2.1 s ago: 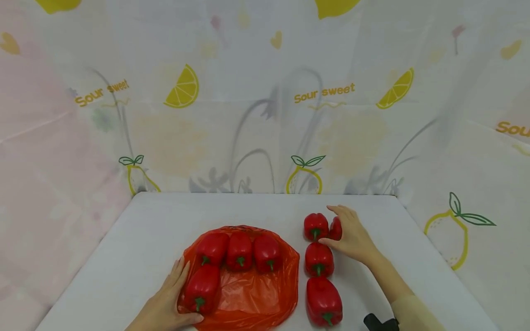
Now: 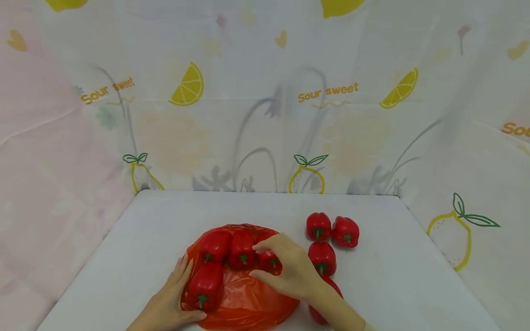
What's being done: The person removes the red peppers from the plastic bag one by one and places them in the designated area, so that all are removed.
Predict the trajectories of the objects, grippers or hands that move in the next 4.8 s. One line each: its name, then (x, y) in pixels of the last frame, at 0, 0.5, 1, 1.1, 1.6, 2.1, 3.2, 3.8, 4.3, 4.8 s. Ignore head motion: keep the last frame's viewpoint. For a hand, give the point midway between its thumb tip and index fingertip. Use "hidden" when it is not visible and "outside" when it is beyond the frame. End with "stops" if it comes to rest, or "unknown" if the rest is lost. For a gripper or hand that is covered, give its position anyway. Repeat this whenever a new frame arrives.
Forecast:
red bell pepper: (205, 286) (205, 286) (205, 286) (205, 286) (205, 286) (209, 289) (244, 258) (259, 253) (275, 251) (297, 250)
right hand: (248, 262) (230, 269) (211, 275) (208, 276) (190, 282) (194, 291) (232, 256) (250, 252) (265, 251) (288, 250)

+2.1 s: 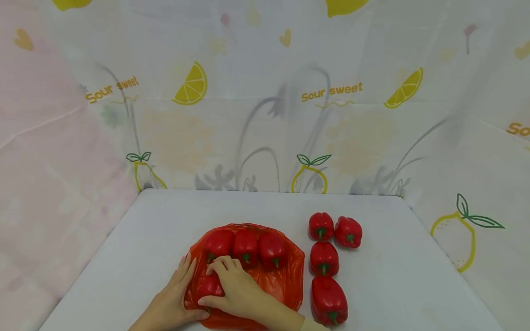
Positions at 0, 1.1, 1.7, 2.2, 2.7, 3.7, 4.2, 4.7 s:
red bell pepper: (212, 288) (247, 257) (263, 252) (278, 250) (301, 249) (336, 253) (358, 254) (357, 265)
right hand: (197, 289) (235, 256) (253, 252) (269, 251) (291, 250) (328, 253) (349, 255) (344, 268)

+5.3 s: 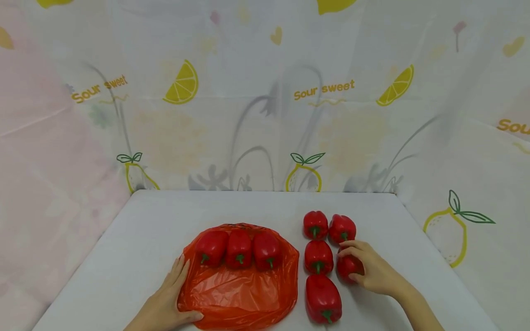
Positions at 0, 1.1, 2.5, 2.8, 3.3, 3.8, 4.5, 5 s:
right hand: (340, 270) (333, 261) (286, 259) (270, 259) (255, 253) (251, 251) (250, 261) (253, 257)

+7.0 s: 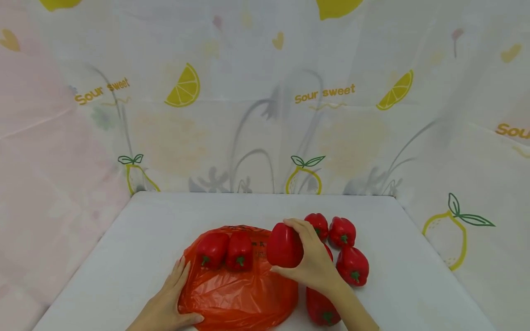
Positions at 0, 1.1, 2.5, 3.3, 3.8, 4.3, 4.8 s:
red bell pepper: (284, 246) (321, 257) (356, 273) (368, 288) (363, 299) (360, 309) (359, 306)
right hand: (272, 245) (309, 255) (344, 272) (353, 288) (348, 303) (346, 312) (341, 310)

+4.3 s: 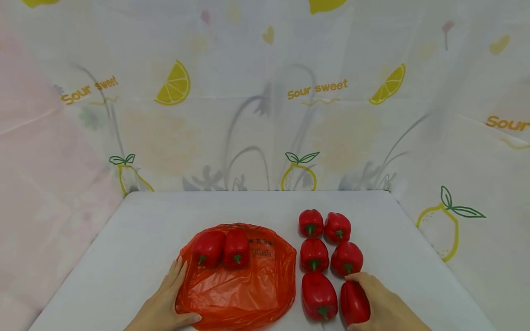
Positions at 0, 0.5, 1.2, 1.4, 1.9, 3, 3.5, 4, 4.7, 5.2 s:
right hand: (343, 306) (337, 304) (336, 296) (332, 295) (315, 286) (269, 272) (247, 267) (230, 259) (221, 249) (219, 247)

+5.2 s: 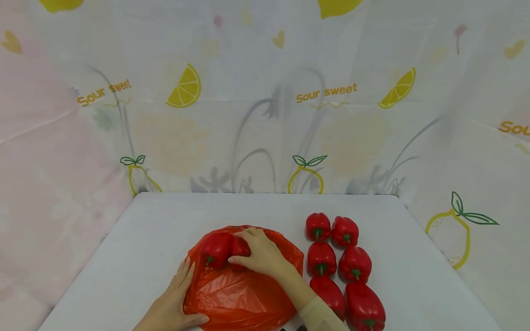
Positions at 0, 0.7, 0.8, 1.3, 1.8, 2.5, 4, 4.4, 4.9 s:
red bell pepper: (243, 249) (245, 253) (246, 254) (248, 256) (250, 247) (258, 243) (301, 238) (317, 237) (335, 242)
right hand: (227, 248) (228, 259) (229, 259) (233, 258) (236, 246) (245, 243) (290, 237) (306, 236) (326, 239)

